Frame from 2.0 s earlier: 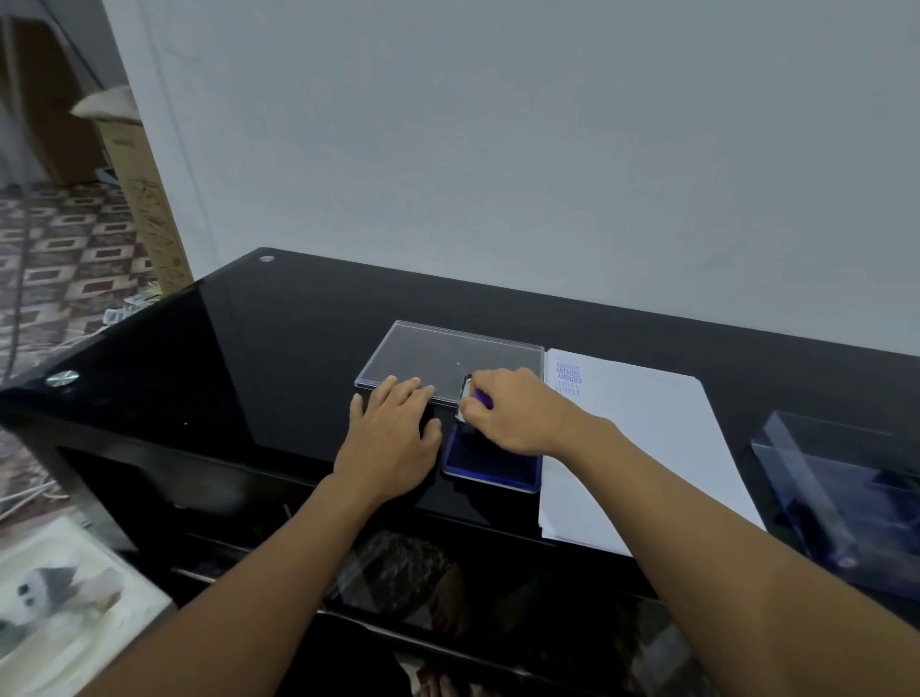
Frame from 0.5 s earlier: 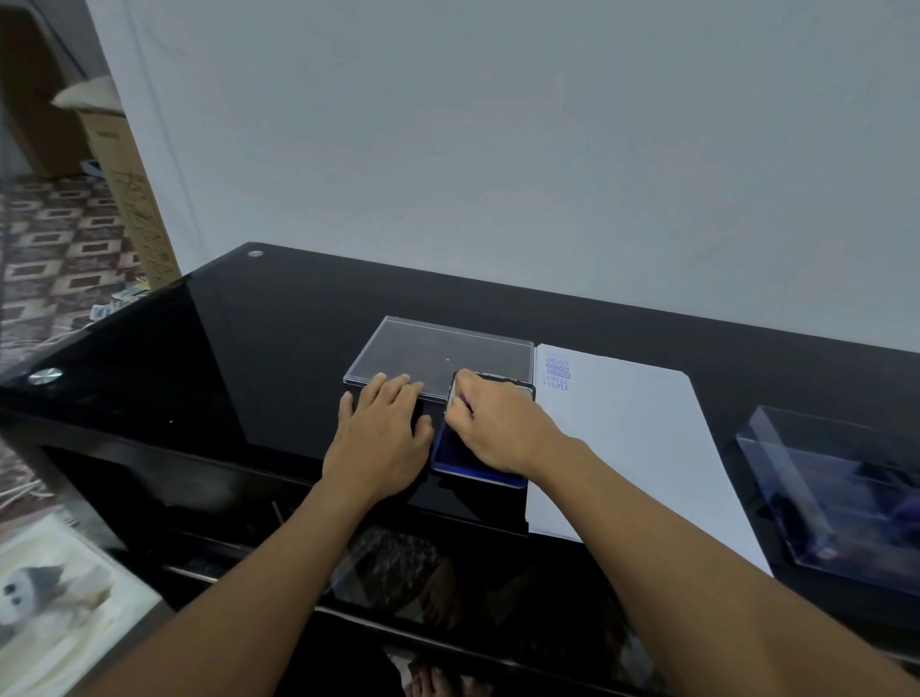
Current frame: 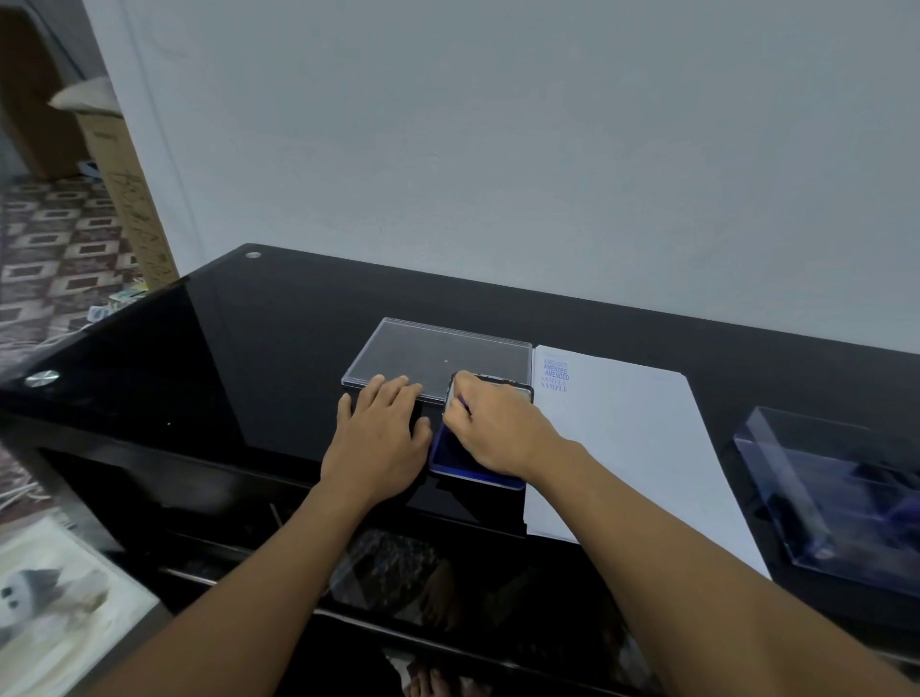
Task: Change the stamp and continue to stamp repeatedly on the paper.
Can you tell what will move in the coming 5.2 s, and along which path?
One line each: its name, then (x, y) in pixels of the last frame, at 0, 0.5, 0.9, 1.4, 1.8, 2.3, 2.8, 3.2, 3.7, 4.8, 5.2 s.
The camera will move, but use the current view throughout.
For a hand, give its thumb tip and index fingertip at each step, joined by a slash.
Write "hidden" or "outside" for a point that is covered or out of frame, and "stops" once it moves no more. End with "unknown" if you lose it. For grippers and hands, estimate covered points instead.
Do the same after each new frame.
black stamp with purple knob: hidden hidden hidden hidden (465, 404) (545, 375) (576, 366) (560, 374) (555, 378) (545, 387) (543, 387)
left hand: (422, 414)/(416, 380) (422, 413)/(417, 379) (421, 410)/(417, 383) (425, 405)/(424, 380) (423, 397)/(424, 373) (461, 366)/(460, 339) (515, 350)/(518, 343) (512, 357)/(512, 376) (510, 363)/(504, 378) stops
right hand: (452, 397)/(466, 411) (451, 398)/(464, 411) (451, 400)/(466, 411) (453, 399)/(468, 412) (452, 395)/(467, 409) (551, 345)/(554, 363) (580, 336)/(581, 352) (555, 349)/(561, 363) (546, 353)/(556, 365) (547, 361)/(557, 370) (548, 362)/(556, 371)

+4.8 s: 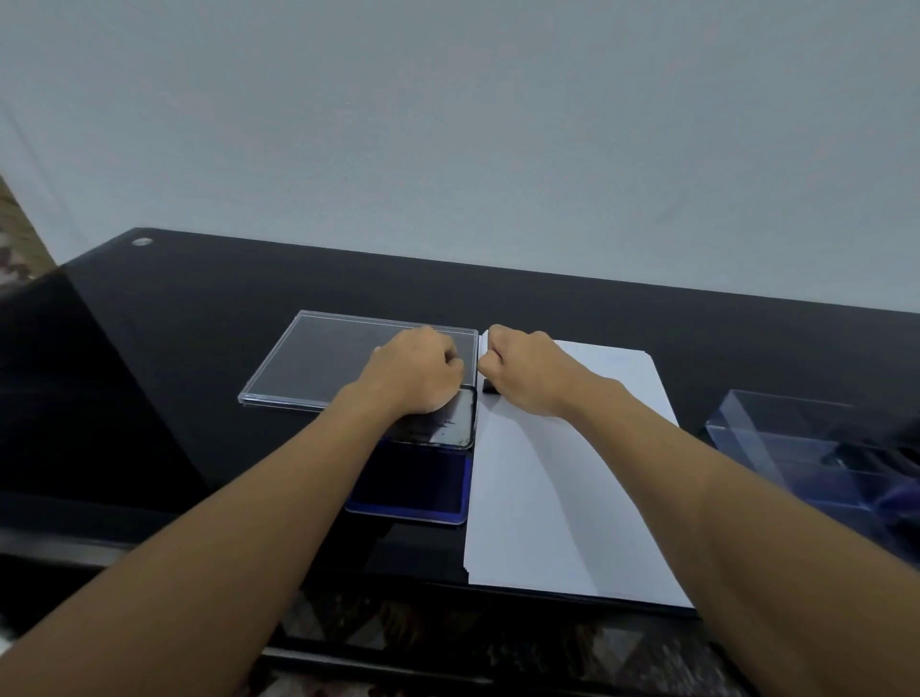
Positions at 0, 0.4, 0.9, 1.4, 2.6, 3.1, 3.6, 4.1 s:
black stamp with purple knob: (490, 385) (489, 385) (488, 386) (488, 388) (487, 388) (488, 387) (505, 372) (531, 348)
left hand: (449, 361)/(443, 383) (448, 361)/(442, 382) (449, 360)/(445, 381) (451, 359)/(455, 376) (450, 357)/(450, 378) (444, 347)/(449, 355) (434, 336)/(438, 339) (409, 341)/(413, 334)
right hand: (492, 353)/(503, 364) (493, 355)/(502, 365) (491, 355)/(501, 366) (492, 353)/(502, 366) (489, 353)/(498, 366) (492, 354)/(499, 367) (503, 336)/(511, 355) (542, 315)/(539, 330)

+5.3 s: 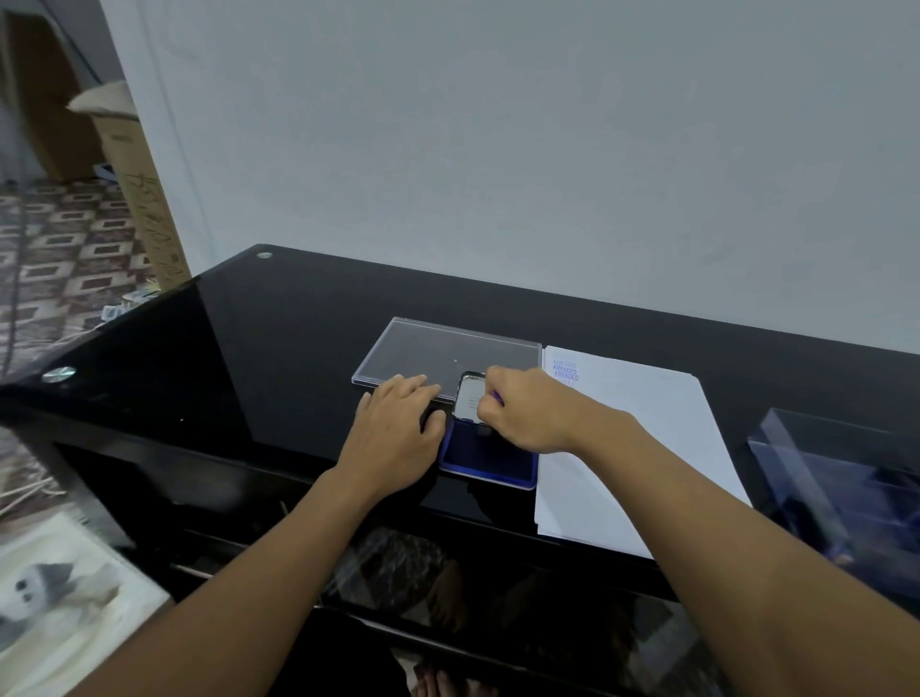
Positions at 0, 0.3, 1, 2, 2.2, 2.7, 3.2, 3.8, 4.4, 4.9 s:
right hand: (484, 397)/(498, 409) (479, 411)/(494, 419) (480, 415)/(495, 423) (479, 412)/(493, 422) (479, 416)/(492, 421) (477, 409)/(493, 419) (478, 415)/(495, 422) stops

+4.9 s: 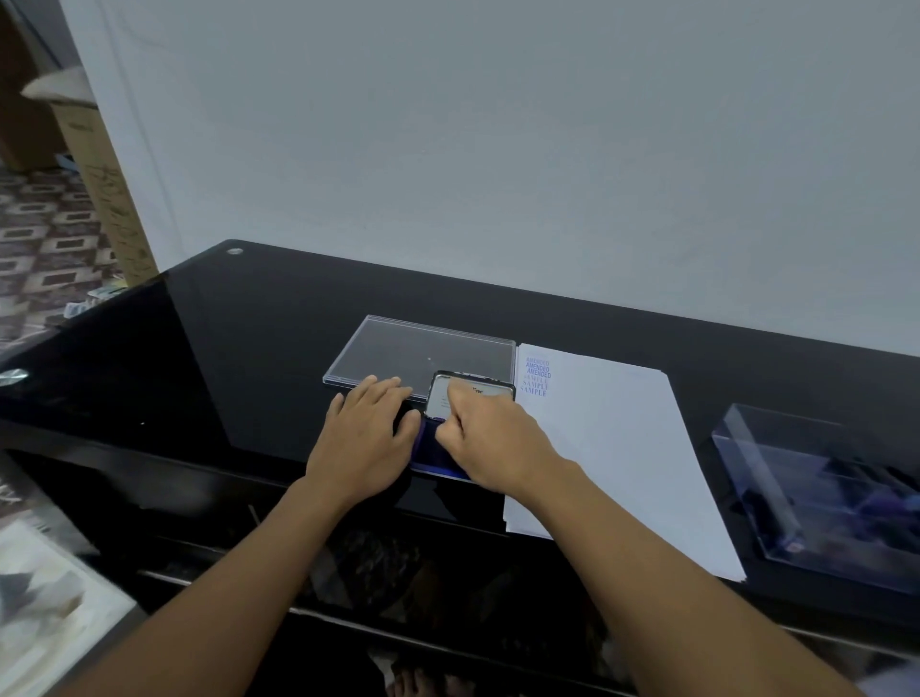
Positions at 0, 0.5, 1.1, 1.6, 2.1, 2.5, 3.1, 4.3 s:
black stamp with purple knob: hidden hidden (486, 405) (558, 373) (548, 374) (539, 379) (533, 386) (525, 394)
left hand: (411, 408)/(410, 385) (415, 402)/(413, 381) (436, 381)/(437, 367) (480, 339)/(479, 326) (491, 349)/(493, 368) (491, 354)/(490, 373) (491, 357)/(487, 376) (493, 362)/(484, 383)
right hand: (448, 417)/(464, 423) (448, 412)/(465, 419) (466, 405)/(475, 417) (555, 350)/(564, 360) (549, 347)/(553, 361) (532, 356)/(540, 367) (530, 363)/(540, 375) (531, 367)/(541, 375)

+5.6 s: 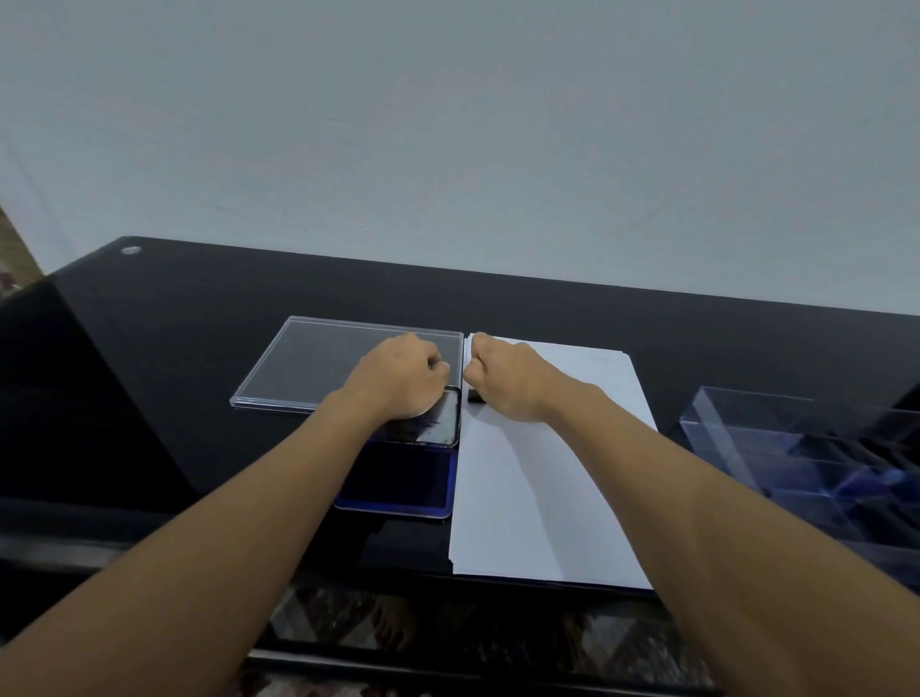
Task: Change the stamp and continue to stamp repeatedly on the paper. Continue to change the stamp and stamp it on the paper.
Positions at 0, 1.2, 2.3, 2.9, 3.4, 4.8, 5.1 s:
black stamp with purple knob: (476, 395) hidden (545, 388) (627, 431) (840, 481) (802, 517) (826, 543)
left hand: (436, 362)/(421, 387) (437, 359)/(440, 377) (441, 348)/(442, 346) (535, 389)/(531, 375) (728, 432)/(711, 411) (775, 462)/(760, 439) (819, 445)/(801, 421)
right hand: (477, 363)/(485, 372) (477, 369)/(491, 377) (567, 368)/(556, 379) (651, 404)/(638, 421) (845, 452)/(856, 458) (828, 498)/(831, 527) (903, 465)/(885, 486)

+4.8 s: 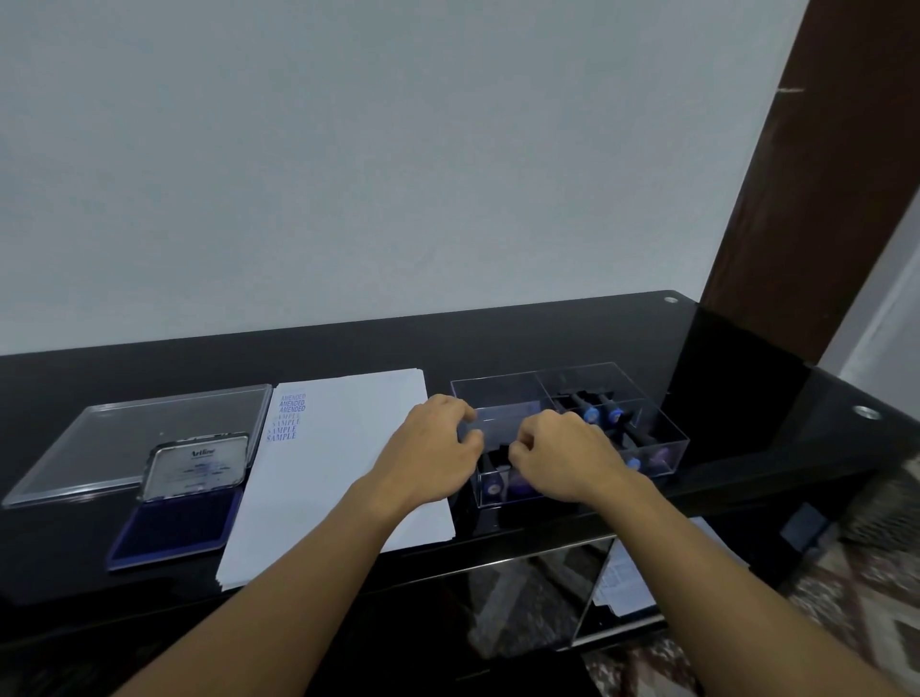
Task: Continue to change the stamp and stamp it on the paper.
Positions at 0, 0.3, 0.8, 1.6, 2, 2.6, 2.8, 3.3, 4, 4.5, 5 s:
black stamp with purple knob: (503, 460) (520, 474) (520, 474) (520, 474) (520, 474) hidden hidden hidden hidden hidden hidden
black stamp with purple knob: hidden hidden hidden hidden (557, 364) (385, 405) (306, 425) (176, 476) (135, 477) (131, 485) hidden
left hand: (476, 424)/(476, 410) (497, 404)/(497, 390) (541, 402)/(540, 395) (523, 388)/(532, 384) (454, 376)/(459, 365) (241, 423)/(257, 407) (157, 451)/(172, 435) (84, 503)/(100, 477) (101, 515)/(105, 479) (100, 518)/(106, 488) (97, 518)/(102, 487)
right hand: (516, 440)/(525, 461) (552, 403)/(546, 421) (568, 382)/(557, 396) (557, 392)/(553, 405) (561, 360)/(565, 365) (391, 376)/(390, 393) (306, 397)/(320, 409) (169, 431)/(195, 450) (107, 477)/(140, 483) (111, 484)/(139, 491) (115, 490)/(142, 493)

